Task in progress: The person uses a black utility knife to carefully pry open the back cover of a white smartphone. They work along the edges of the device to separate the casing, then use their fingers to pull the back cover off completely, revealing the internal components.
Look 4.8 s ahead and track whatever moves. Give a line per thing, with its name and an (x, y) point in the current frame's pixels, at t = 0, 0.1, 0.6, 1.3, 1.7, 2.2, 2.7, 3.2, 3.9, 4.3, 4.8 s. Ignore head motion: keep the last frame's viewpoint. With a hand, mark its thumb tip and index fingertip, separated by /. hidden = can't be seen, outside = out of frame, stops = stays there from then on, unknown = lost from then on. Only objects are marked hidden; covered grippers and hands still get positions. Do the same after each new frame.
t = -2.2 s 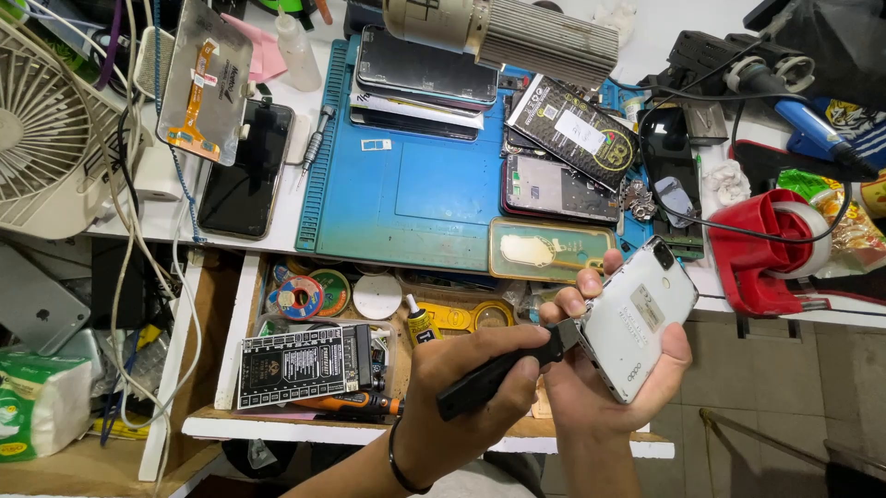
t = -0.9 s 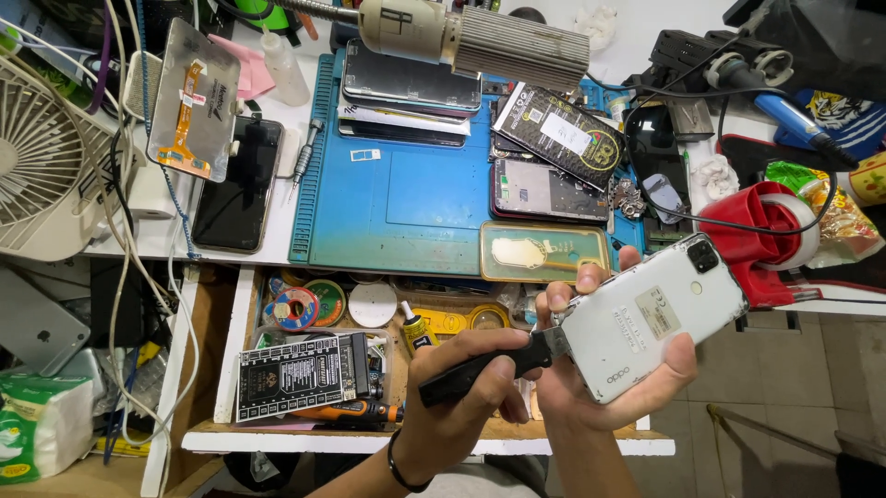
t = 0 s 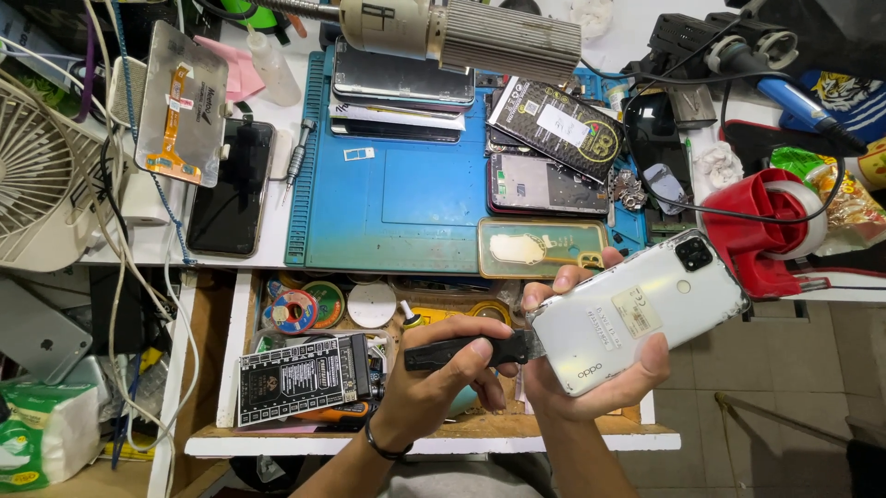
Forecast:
white smartphone: (637, 313) (633, 312) (636, 311) (607, 315) (550, 366) (515, 390) (543, 339) (566, 324) (571, 337) stops
black utility knife: (472, 350) (471, 349) (473, 348) (344, 346) (367, 339) (395, 335) (402, 350) (419, 373) (429, 353) (450, 379) (450, 382)
left hand: (487, 346)/(512, 336) (487, 345)/(510, 336) (493, 354)/(510, 327) (347, 333)/(375, 336) (385, 320)/(403, 338) (415, 309)/(451, 318) (403, 324)/(453, 342) (440, 347)/(458, 343) (447, 343)/(461, 329) (476, 373)/(484, 363) (479, 373)/(491, 371)
right hand: (659, 340)/(615, 261) (656, 338)/(605, 258) (663, 337)/(612, 256) (659, 341)/(554, 275) (612, 362)/(490, 365) (588, 374)/(458, 398) (597, 325)/(496, 330) (620, 323)/(517, 307) (597, 310)/(548, 321) (621, 323)/(532, 309) (626, 331)/(522, 318)

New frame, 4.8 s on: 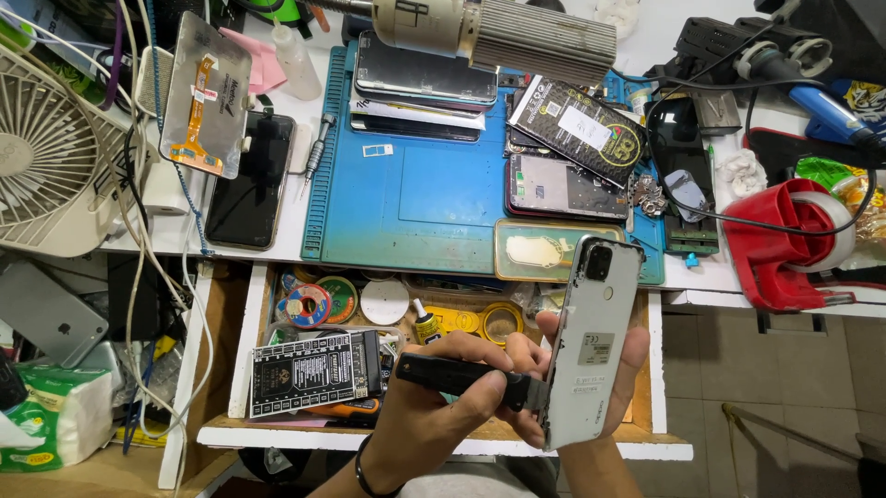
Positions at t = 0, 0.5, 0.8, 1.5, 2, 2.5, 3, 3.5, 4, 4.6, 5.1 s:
white smartphone: (592, 342) (582, 338) (587, 334) (553, 335) (594, 303) (615, 308) (643, 314) (634, 316) (632, 318) (623, 315) (637, 320)
black utility knife: (471, 382) (468, 377) (465, 373) (437, 357) (358, 334) (469, 369) (481, 396) (481, 398) (488, 402) (450, 343) (490, 364)
left hand: (500, 374)/(513, 372) (500, 375)/(513, 369) (495, 368)/(506, 360) (455, 348)/(467, 349) (397, 328)/(407, 330) (509, 360)/(528, 351) (517, 379)/(528, 338) (516, 387)/(529, 341) (521, 400)/(531, 347) (466, 331)/(481, 322) (513, 358)/(520, 342)
right hand: (647, 338)/(541, 320) (634, 329)/(528, 312) (644, 337)/(531, 309) (614, 334)/(496, 308) (656, 309)/(574, 252) (679, 323)/(608, 255) (700, 353)/(616, 263) (687, 351)/(601, 263) (683, 348)/(599, 265) (675, 328)/(597, 266) (689, 339)/(609, 269)

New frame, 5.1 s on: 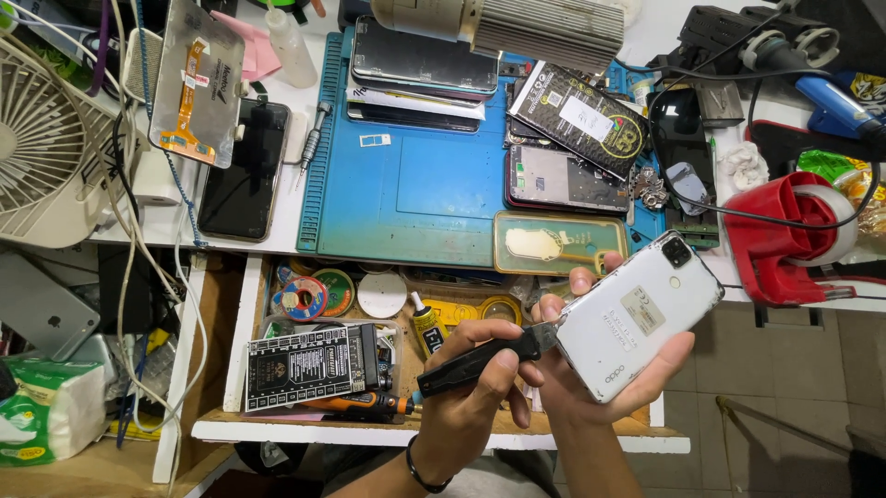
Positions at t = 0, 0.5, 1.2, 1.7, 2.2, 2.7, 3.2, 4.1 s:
white smartphone: (637, 315) (652, 317) (639, 309) (631, 309) (640, 310) (650, 318) (656, 321) (648, 320)
black utility knife: (487, 360) (489, 370) (485, 372) (489, 385) (493, 388) (502, 397) (491, 382) (491, 383)
left hand: (511, 355)/(518, 337) (526, 360)/(538, 345) (516, 362)/(531, 347) (518, 371)/(533, 359) (527, 378)/(541, 364) (530, 383)/(544, 369) (527, 375)/(540, 356) (525, 379)/(538, 363)
right hand: (690, 335)/(608, 264) (704, 345)/(654, 263) (681, 335)/(639, 261) (670, 337)/(635, 263) (678, 339)/(635, 267) (679, 360)/(650, 277) (676, 357)/(648, 277) (668, 360)/(637, 275)

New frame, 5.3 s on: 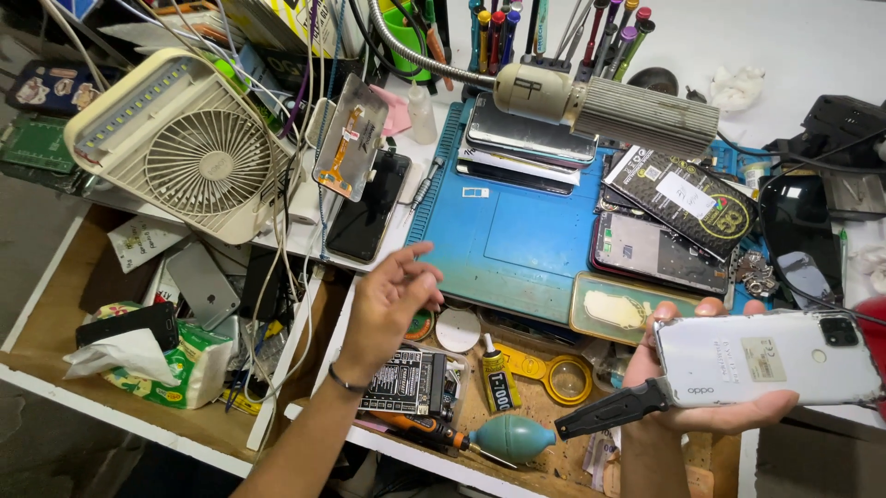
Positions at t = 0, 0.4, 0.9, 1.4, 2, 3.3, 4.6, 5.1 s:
white smartphone: (764, 358) (767, 361) (755, 358) (711, 355) (706, 354) (709, 356) (716, 368) (742, 392)
black utility knife: (615, 408) (605, 410) (601, 412) (573, 427) (573, 431) (573, 432) (565, 420) (555, 413)
small translucent squeeze bottle: (421, 115) (419, 107) (449, 221) (507, 356) (547, 348) (531, 328) (448, 205) (448, 205)
left hand: (432, 281)/(435, 251) (441, 118)/(401, 88) (457, 226)/(444, 197) (502, 370)/(523, 354) (523, 333)/(545, 347) (506, 325)/(547, 326) (583, 473)/(573, 369) (579, 398)/(597, 401)
right hand: (791, 395)/(758, 314) (786, 400)/(766, 323) (790, 394)/(756, 302) (738, 384)/(704, 312) (732, 386)/(680, 302) (736, 388)/(692, 308) (732, 398)/(714, 325) (752, 426)/(748, 350)

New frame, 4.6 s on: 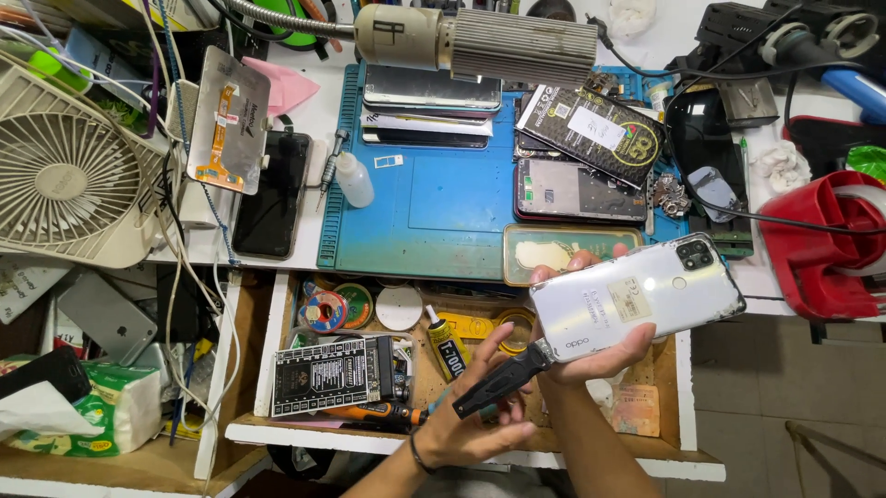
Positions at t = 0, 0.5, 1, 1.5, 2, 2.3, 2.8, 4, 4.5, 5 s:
white smartphone: (635, 297) (656, 318) (669, 336) (639, 361) (564, 399) (551, 418) (570, 418) (566, 413) (560, 414) (573, 404)
black utility knife: (504, 379) (491, 375) (495, 375) (467, 358) (431, 291) (466, 288) (469, 309) (456, 326) (445, 345) (462, 328)
left hand: (531, 424)/(508, 325) (510, 356)/(530, 354) (513, 357)/(528, 352) (523, 351)/(526, 315) (487, 322)/(503, 306) (527, 326)/(535, 309) (502, 295)/(522, 312) (492, 312)/(512, 328) (473, 324)/(500, 336) (493, 349)/(508, 279)
right hand: (651, 325)/(630, 256) (666, 351)/(660, 275) (667, 368)/(687, 302) (590, 360)/(646, 304) (613, 397)/(583, 329) (572, 348)/(511, 357) (592, 344)/(531, 351) (585, 341)/(519, 347) (579, 338)/(512, 347) (619, 318)/(523, 319)

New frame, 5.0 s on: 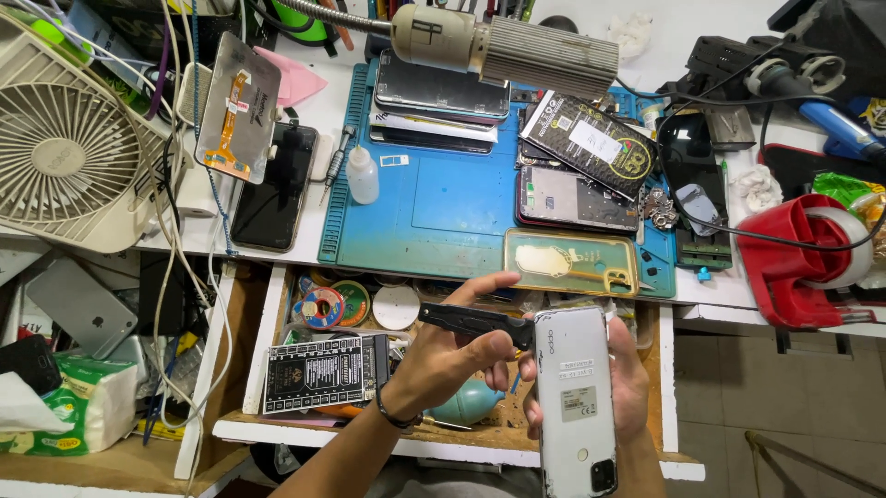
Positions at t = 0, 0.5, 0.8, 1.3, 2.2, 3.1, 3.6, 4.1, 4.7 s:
white smartphone: (574, 403) (580, 333) (603, 347) (590, 336) (583, 355) (555, 367) (552, 365) (553, 366) (585, 356)
black utility knife: (476, 324) (555, 214) (564, 230) (550, 223) (539, 244) (495, 258) (490, 257) (492, 258) (528, 235)
small translucent squeeze bottle: (363, 176) (363, 176) (363, 176) (363, 176) (373, 208) (453, 369) (444, 372) (447, 368) (362, 194)
left hand: (512, 343)/(519, 279) (521, 367)/(542, 338) (552, 383)/(581, 369) (546, 377)/(573, 359) (405, 213)/(379, 175) (514, 370)/(457, 348) (505, 374)/(454, 350) (509, 372)/(452, 344) (382, 196)/(353, 171)
right hand: (620, 320)/(526, 320) (665, 295)/(583, 255) (668, 295)/(604, 269) (648, 285)/(592, 264) (644, 301)/(599, 257) (604, 309)/(560, 263) (600, 307)/(554, 261) (602, 307)/(556, 261) (631, 297)/(593, 249)

